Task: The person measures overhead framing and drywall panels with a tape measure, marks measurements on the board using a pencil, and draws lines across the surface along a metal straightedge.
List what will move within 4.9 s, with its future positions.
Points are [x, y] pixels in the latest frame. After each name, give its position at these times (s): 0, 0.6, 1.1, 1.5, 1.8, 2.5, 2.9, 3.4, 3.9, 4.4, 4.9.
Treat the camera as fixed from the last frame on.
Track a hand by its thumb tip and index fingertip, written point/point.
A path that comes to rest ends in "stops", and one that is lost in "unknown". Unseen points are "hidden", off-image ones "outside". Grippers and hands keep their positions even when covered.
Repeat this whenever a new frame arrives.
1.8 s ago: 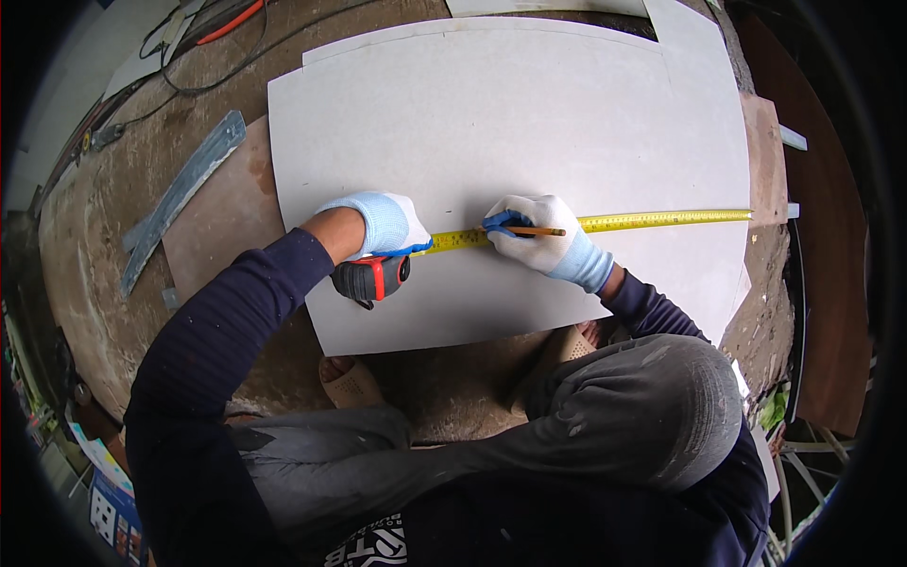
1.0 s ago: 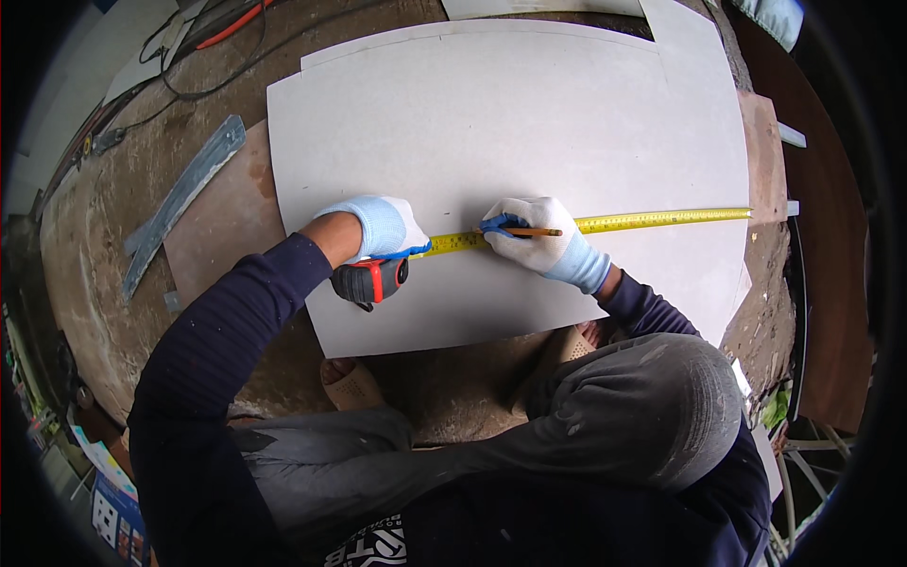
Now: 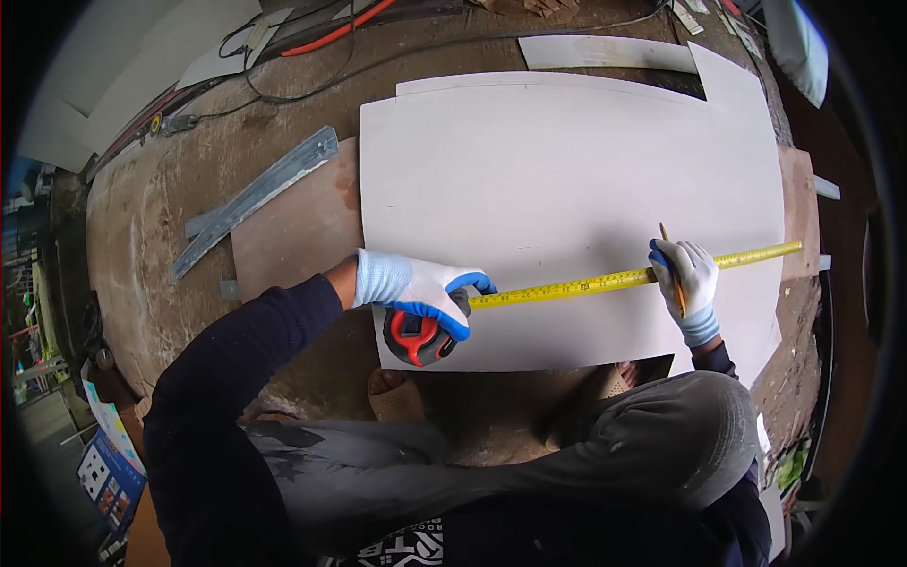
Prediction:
red and black tape measure: [421, 332] [376, 327] [399, 315] [323, 302] [310, 343] [304, 380] hidden hidden hidden hidden hidden
orange pencil: [675, 274] [696, 200] [498, 242] outside [300, 120] [297, 212] [492, 312] [523, 394] stops
long metal channel straightedge: [252, 197] [252, 197] [252, 197] [252, 197] [252, 197] [246, 229] [402, 124] [500, 189] [509, 201] stops
left hand: [469, 332]/[483, 293] [415, 317]/[445, 310] [426, 308]/[465, 276] [332, 293]/[388, 249] [336, 346]/[342, 332] [298, 330]/[296, 320] [272, 63]/[286, 70] [507, 73]/[490, 73] [511, 89]/[498, 89] [507, 85]/[495, 89] [509, 88]/[502, 89]
right hand: [656, 256]/[662, 247] [663, 188]/[671, 175] [475, 237]/[465, 203] outside [300, 135]/[285, 117] [315, 226]/[303, 200] [456, 315]/[495, 282] [495, 385]/[540, 373] stops

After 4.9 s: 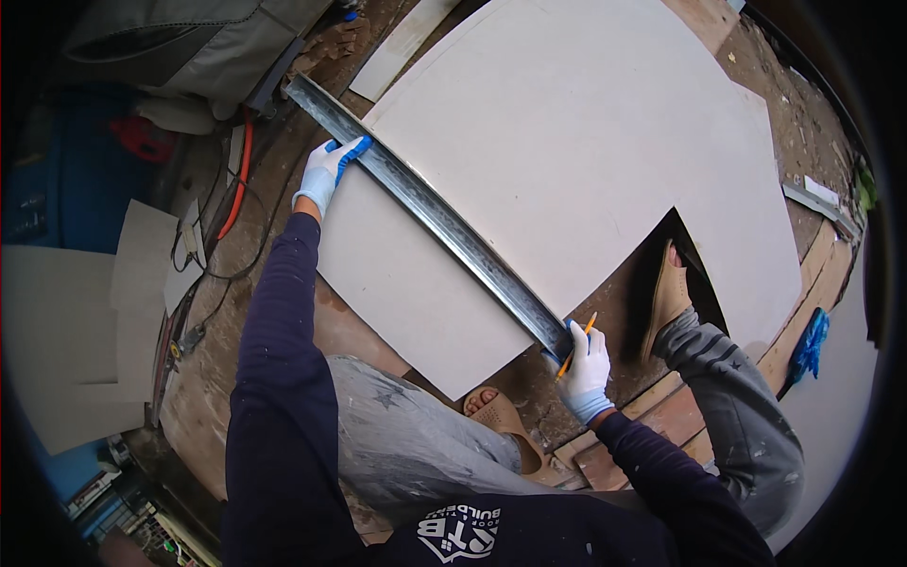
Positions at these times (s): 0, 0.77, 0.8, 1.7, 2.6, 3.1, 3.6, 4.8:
orange pencil: [577, 347] [576, 346] [577, 346] [579, 347] [387, 112] [385, 118] [470, 193] [519, 225]
long metal channel straightedge: [437, 218] [436, 218] [438, 218] [435, 219] [447, 214] [450, 215] [452, 226] [401, 141]
left hand: [364, 141]/[364, 144] [365, 141]/[360, 149] [365, 141]/[361, 149] [362, 142]/[359, 150] [370, 140]/[362, 150] [371, 137]/[366, 144] [365, 141]/[362, 149] [328, 94]/[338, 99]
right hand: [551, 358]/[573, 322] [552, 356]/[574, 321] [552, 356]/[575, 321] [552, 357]/[578, 320] [377, 114]/[383, 111] [376, 122]/[384, 118] [460, 195]/[459, 186] [521, 244]/[525, 198]

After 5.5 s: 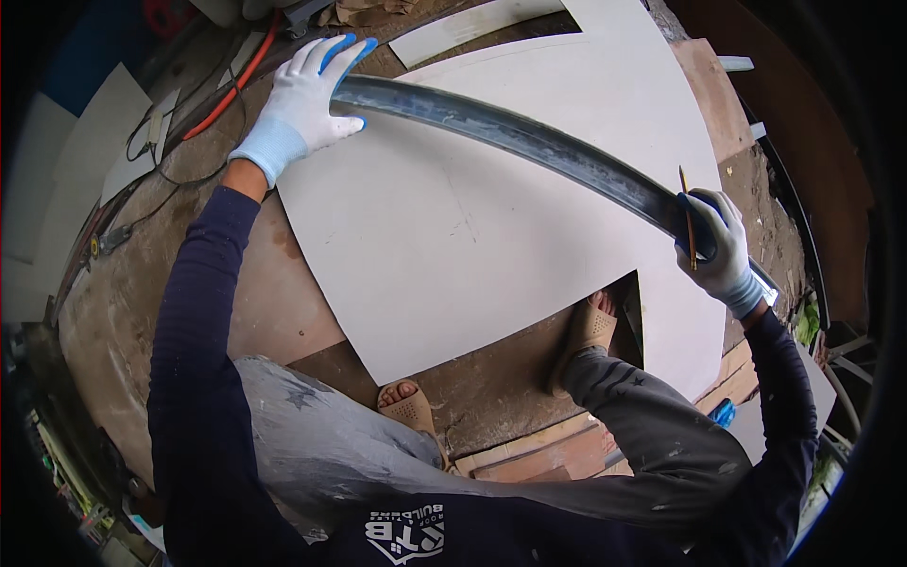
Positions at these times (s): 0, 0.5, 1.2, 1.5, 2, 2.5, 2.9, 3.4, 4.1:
red and black tape measure: hidden hidden hidden hidden hidden hidden hidden [242, 231] [630, 172]
orange pencil: [689, 220] [641, 274] [607, 267] [607, 267] [649, 244] [643, 251] [644, 250] [557, 202] [649, 177]
long metal channel straightedge: [546, 145] [537, 302] [525, 338] [528, 342] [579, 333] [556, 321] [553, 303] [549, 288] [549, 288]
left hand: [351, 111]/[368, 43] [373, 320]/[383, 284] [333, 405]/[315, 373] [341, 407]/[334, 373] [302, 401]/[273, 390] [326, 413]/[300, 403] [275, 403]/[266, 400] [203, 199]/[248, 184] [607, 131]/[604, 129]
right hand: [690, 243]/[689, 197] [647, 299]/[638, 261] [620, 290]/[604, 267] [617, 293]/[601, 266] [655, 269]/[642, 243] [640, 277]/[635, 243] [640, 268]/[639, 244] [534, 227]/[535, 174] [624, 201]/[638, 136]

